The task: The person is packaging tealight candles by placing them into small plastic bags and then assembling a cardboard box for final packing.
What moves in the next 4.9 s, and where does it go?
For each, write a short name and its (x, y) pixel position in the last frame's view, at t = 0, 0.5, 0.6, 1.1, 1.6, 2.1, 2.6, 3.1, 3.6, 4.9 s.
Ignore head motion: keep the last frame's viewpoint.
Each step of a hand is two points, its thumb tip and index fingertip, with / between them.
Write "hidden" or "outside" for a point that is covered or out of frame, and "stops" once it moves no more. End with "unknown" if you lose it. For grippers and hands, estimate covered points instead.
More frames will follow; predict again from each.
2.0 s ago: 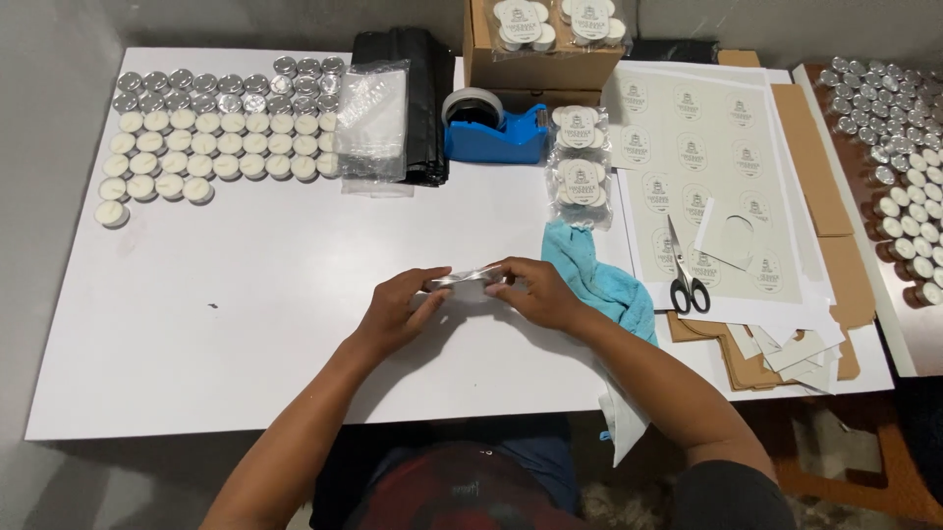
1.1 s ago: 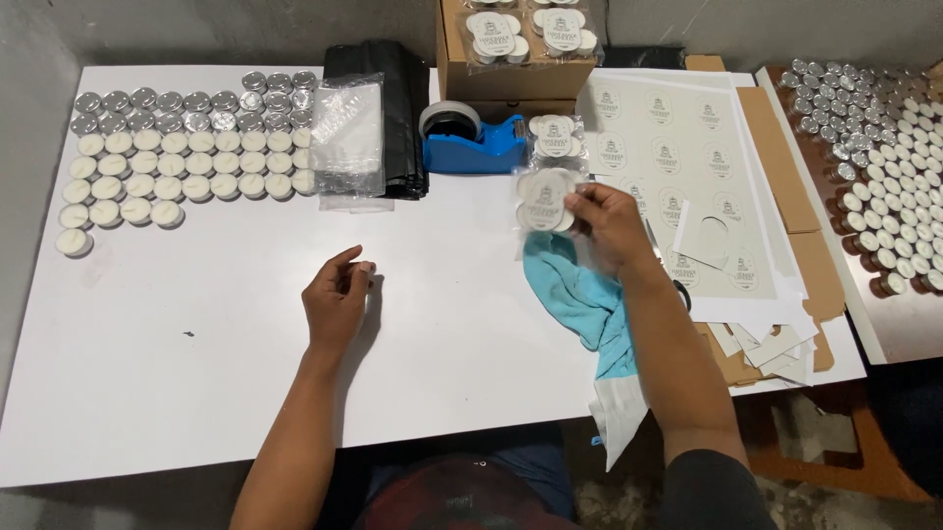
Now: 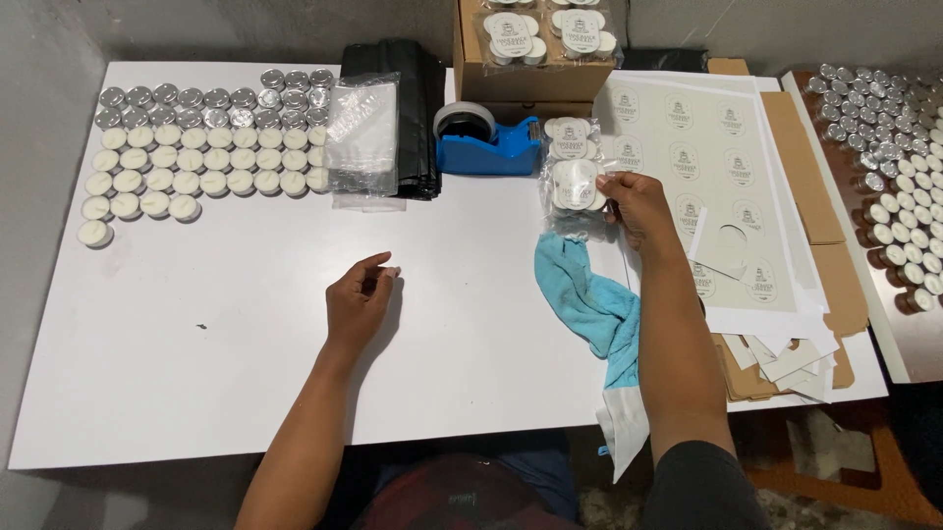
turquoise and white cloth: (600, 311) (600, 311) (600, 311) (600, 311) (600, 311) (600, 311) (600, 311) (600, 311) (600, 311) (560, 298)
right hand: (595, 180)/(597, 182) (592, 181)/(601, 176) (593, 183)/(603, 176) (594, 183)/(608, 172) (595, 183)/(610, 171) (595, 185)/(608, 172) (594, 183)/(609, 171) (594, 183)/(608, 171) (594, 183)/(608, 172) (502, 310)/(493, 290)

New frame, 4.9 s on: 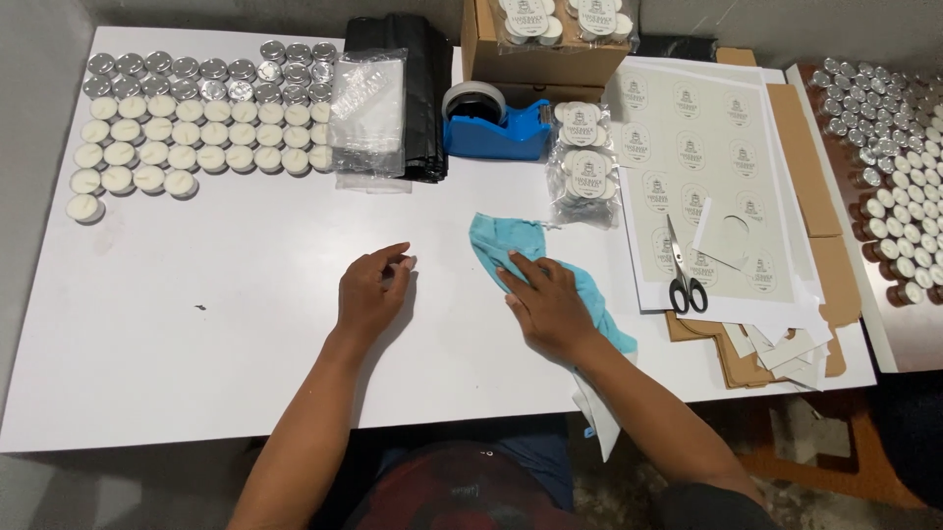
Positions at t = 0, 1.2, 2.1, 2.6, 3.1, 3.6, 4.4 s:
turquoise and white cloth: (567, 286) (501, 285) (489, 278) stops
flat die-cut cardboard box blank: (832, 275) (832, 275) (832, 275) (832, 275) (832, 275) (832, 275) (788, 347)
left hand: (406, 262)/(405, 248) (468, 312)/(469, 279) (551, 309)/(566, 294) (635, 299)/(620, 269) (666, 293)/(644, 276) (685, 302)/(663, 287) (682, 291)/(673, 288)
right hand: (510, 297)/(500, 276) (673, 306)/(660, 297) (704, 343)/(700, 340) (804, 346)/(855, 359) (784, 351)/(837, 355) (770, 343)/(804, 330) (823, 359)/(864, 375)

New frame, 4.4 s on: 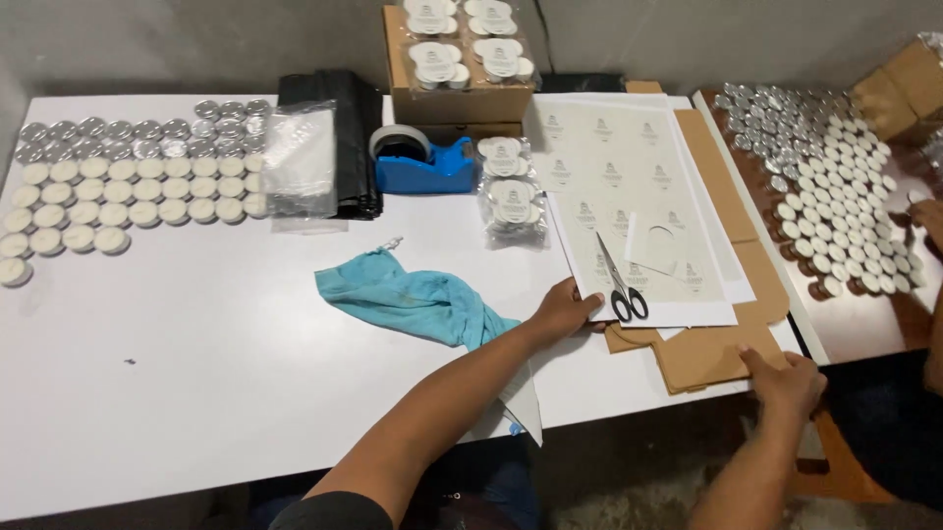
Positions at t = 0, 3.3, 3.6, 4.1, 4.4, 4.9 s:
flat die-cut cardboard box blank: (722, 342) (795, 255) (685, 226) (419, 271) (359, 254) (301, 262)
left hand: (602, 295)/(596, 293) (298, 291)/(305, 277) (253, 285)/(271, 280) (174, 307)/(181, 314) (110, 337)/(132, 278) (185, 348)/(166, 313)
right hand: (745, 348)/(786, 359) (936, 402)/outside (828, 346)/(839, 309) (638, 303)/(638, 255) (567, 304)/(576, 258) (499, 346)/(512, 305)

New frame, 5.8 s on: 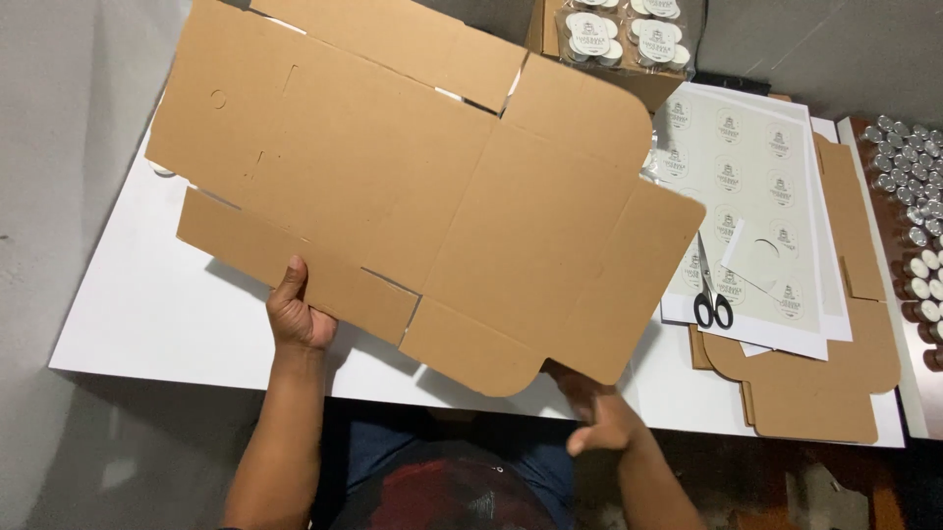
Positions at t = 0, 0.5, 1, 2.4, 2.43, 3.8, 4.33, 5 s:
flat die-cut cardboard box blank: (420, 191) (456, 156) (520, 216) (441, 198) (441, 198) (428, 248) stops
left hand: (295, 258)/(306, 236) (171, 322)/(251, 247) (165, 235)/(273, 231) (360, 265)/(331, 236) (357, 267)/(325, 236) (347, 416)/(348, 372) (334, 369)/(324, 341) (338, 336)/(326, 311)
right hand: (570, 447)/(551, 341) (621, 289)/(659, 236) (724, 226)/(711, 191) (542, 279)/(561, 220) (541, 280)/(560, 220) (579, 367)/(540, 340) (568, 375)/(537, 355) (545, 323)/(549, 303)

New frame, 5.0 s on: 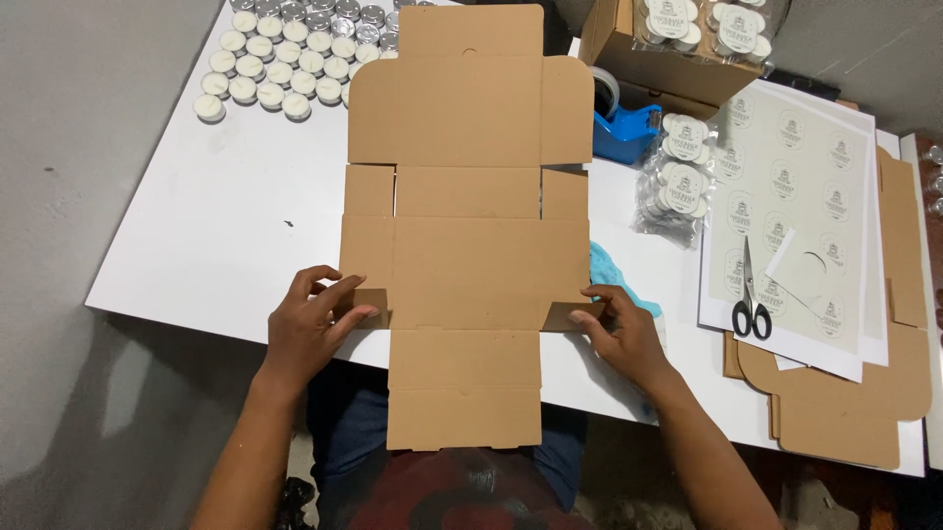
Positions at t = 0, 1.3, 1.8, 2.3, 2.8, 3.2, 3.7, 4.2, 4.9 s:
flat die-cut cardboard box blank: (467, 228) (447, 235) (444, 240) (442, 238) (442, 233) stops
left hand: (369, 307)/(359, 280) (387, 376)/(390, 368) (370, 376)/(386, 369) (388, 327)/(352, 272) (389, 341)/(383, 271) (412, 349)/(384, 265) (414, 352)/(386, 270) (415, 350)/(385, 271) (337, 265)/(337, 235)
right hand: (578, 317)/(584, 297) (539, 366)/(527, 361) (538, 365)/(514, 354) (521, 307)/(524, 300) (504, 293)/(532, 304) (510, 296)/(533, 303) (568, 368)/(557, 351) (542, 305)/(545, 288) (544, 230)/(564, 194)

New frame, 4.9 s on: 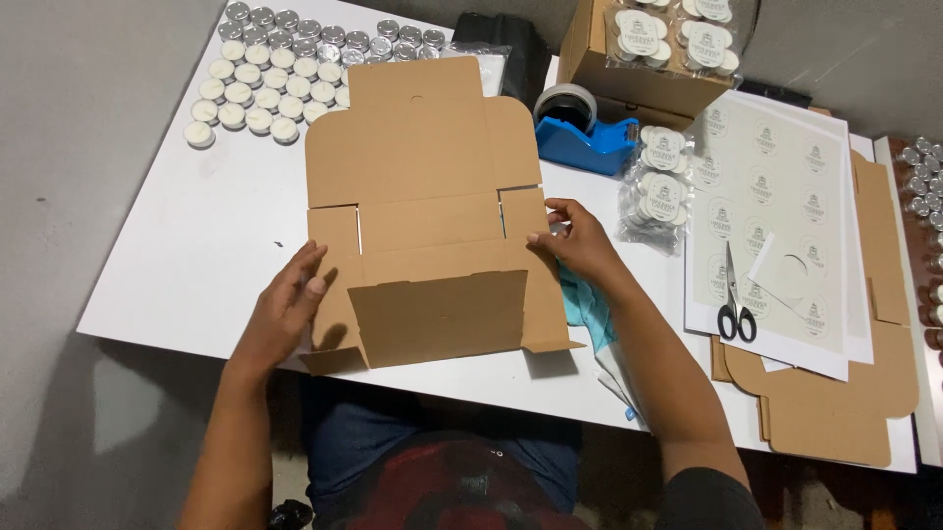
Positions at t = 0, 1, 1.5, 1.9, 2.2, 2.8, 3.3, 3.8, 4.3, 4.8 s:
flat die-cut cardboard box blank: (433, 240) (437, 247) (438, 250) (440, 250) (438, 250) (439, 251) (437, 256) (435, 254) (437, 252) (436, 301)
left hand: (329, 280)/(328, 251) (333, 277)/(323, 251) (325, 289)/(344, 277) (332, 309)/(357, 284) (344, 326)/(361, 290) (335, 298)/(342, 270) (324, 220)/(300, 195) (332, 191)/(322, 168) (332, 227)/(324, 194) (304, 291)/(358, 267)
right hand: (531, 239)/(550, 204) (535, 244)/(543, 220) (563, 258)/(539, 249) (538, 298)/(533, 258) (534, 294)/(530, 262) (536, 280)/(536, 251) (510, 298)/(508, 280) (517, 309)/(485, 290) (477, 334)/(466, 282) (478, 328)/(468, 282)

